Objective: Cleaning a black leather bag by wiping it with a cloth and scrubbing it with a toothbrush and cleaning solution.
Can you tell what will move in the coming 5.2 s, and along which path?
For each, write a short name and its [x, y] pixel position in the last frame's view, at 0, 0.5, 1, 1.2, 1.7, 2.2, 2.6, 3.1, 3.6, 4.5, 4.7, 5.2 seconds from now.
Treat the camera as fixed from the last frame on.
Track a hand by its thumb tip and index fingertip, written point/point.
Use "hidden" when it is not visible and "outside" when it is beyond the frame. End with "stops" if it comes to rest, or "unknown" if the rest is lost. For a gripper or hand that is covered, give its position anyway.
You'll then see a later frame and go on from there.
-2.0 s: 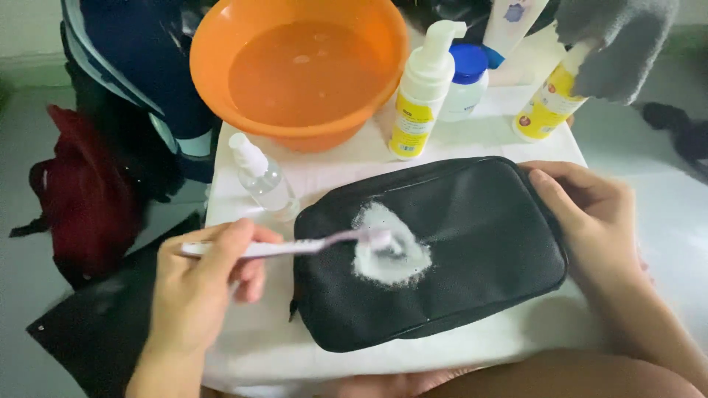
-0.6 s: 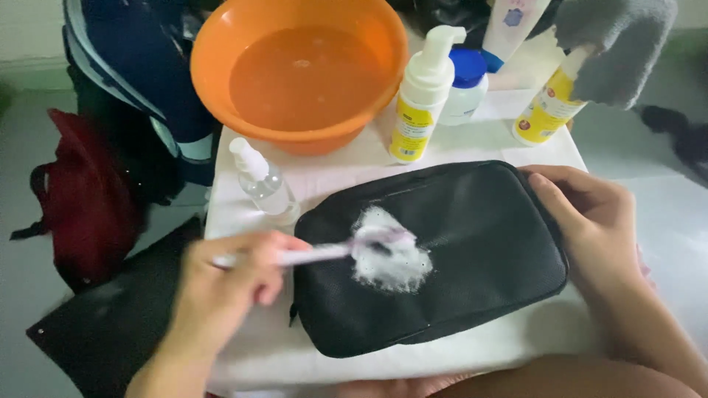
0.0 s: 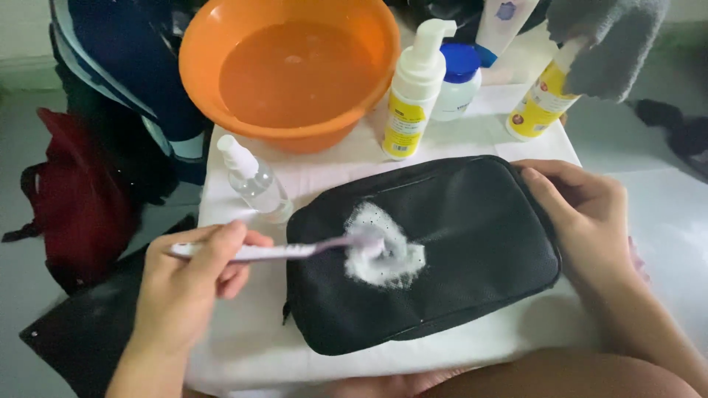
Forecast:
white and pink toothbrush: [277, 252] [283, 241] [307, 260] [298, 250] [310, 262] [312, 261] [289, 245] [288, 248] [273, 254] [266, 277] [264, 273] [257, 274]
left hand: [249, 235]/[278, 251] [252, 236]/[281, 249] [257, 242]/[285, 259] [257, 239]/[288, 257] [263, 248]/[291, 263] [263, 249]/[289, 264] [259, 241]/[284, 252] [250, 234]/[280, 252] [245, 219]/[279, 247] [221, 242]/[257, 271] [221, 243]/[257, 267] [212, 246]/[248, 269]

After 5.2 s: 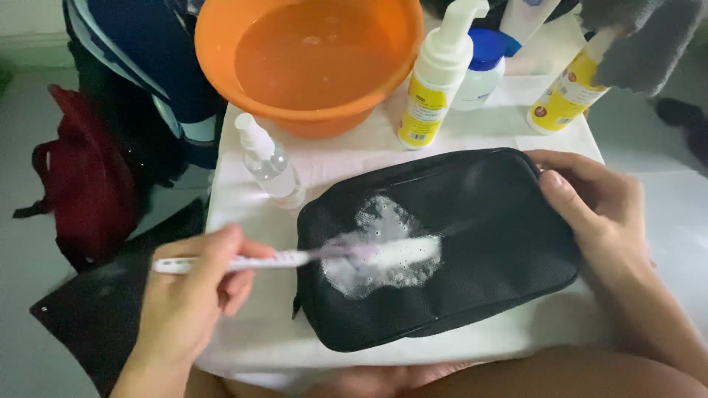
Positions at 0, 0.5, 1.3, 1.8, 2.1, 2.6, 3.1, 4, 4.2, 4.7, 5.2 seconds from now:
white and pink toothbrush: [265, 261] [265, 264] [247, 257] [247, 249] [240, 244] [211, 258] [212, 256] [236, 256] [232, 287] [262, 305] [257, 338]
left hand: [221, 230]/[257, 256] [220, 233]/[250, 259] [210, 224]/[241, 248] [215, 217]/[248, 241] [211, 217]/[245, 240] [177, 227]/[212, 248] [177, 223]/[210, 244] [211, 236]/[244, 263] [208, 245]/[239, 273] [223, 270]/[260, 297] [205, 320]/[247, 341]
right hand: [545, 179]/[526, 164] [535, 186]/[523, 167] [536, 186]/[526, 169] [531, 186]/[523, 169] [534, 187]/[523, 170] [533, 186]/[523, 169] [535, 189]/[526, 173] [531, 190]/[523, 173] [532, 188]/[524, 172] stops

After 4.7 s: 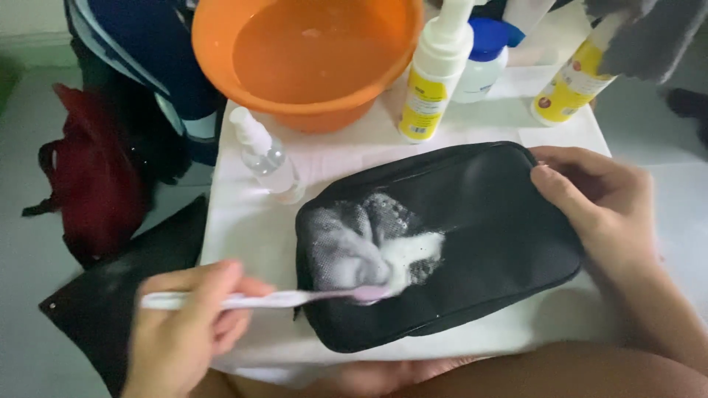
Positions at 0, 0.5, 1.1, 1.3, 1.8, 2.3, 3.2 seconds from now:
white and pink toothbrush: [264, 300] [260, 333] [245, 364] [255, 357] [264, 357] [278, 384] [297, 355]
left hand: [225, 264]/[263, 292] [208, 315]/[250, 336] [185, 335]/[231, 357] [195, 346]/[241, 361] [241, 352]/[253, 350] [231, 349]/[264, 354] [247, 344]/[267, 353]

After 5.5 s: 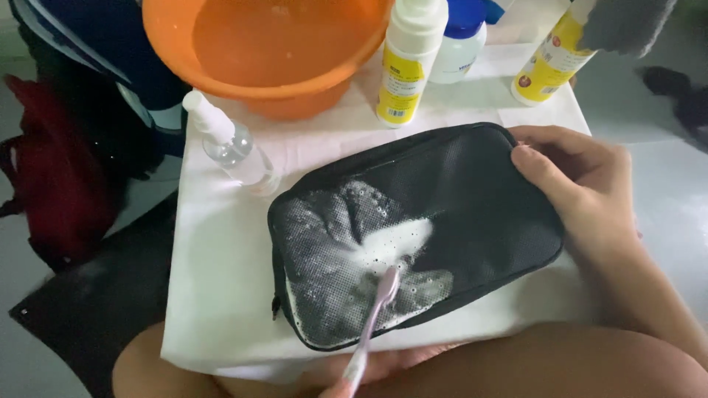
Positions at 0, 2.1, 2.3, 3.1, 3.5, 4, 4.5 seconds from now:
white and pink toothbrush: hidden hidden hidden hidden [276, 240] [264, 218] [258, 203]

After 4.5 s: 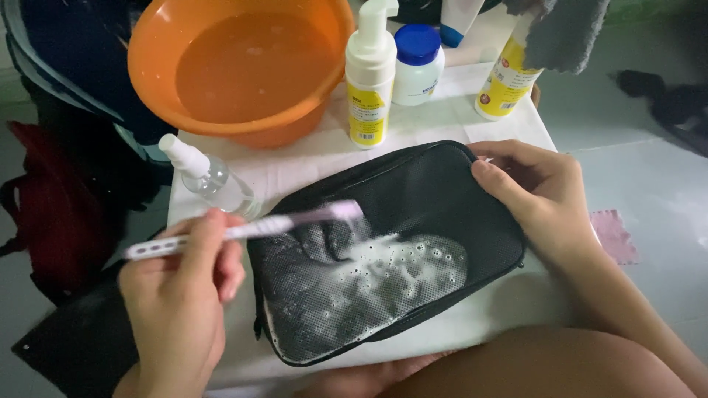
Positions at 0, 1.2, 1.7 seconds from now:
white and pink toothbrush: [243, 231] [253, 216] [263, 197]
left hand: [217, 219]/[243, 230] [234, 198]/[256, 214] [245, 180]/[265, 196]

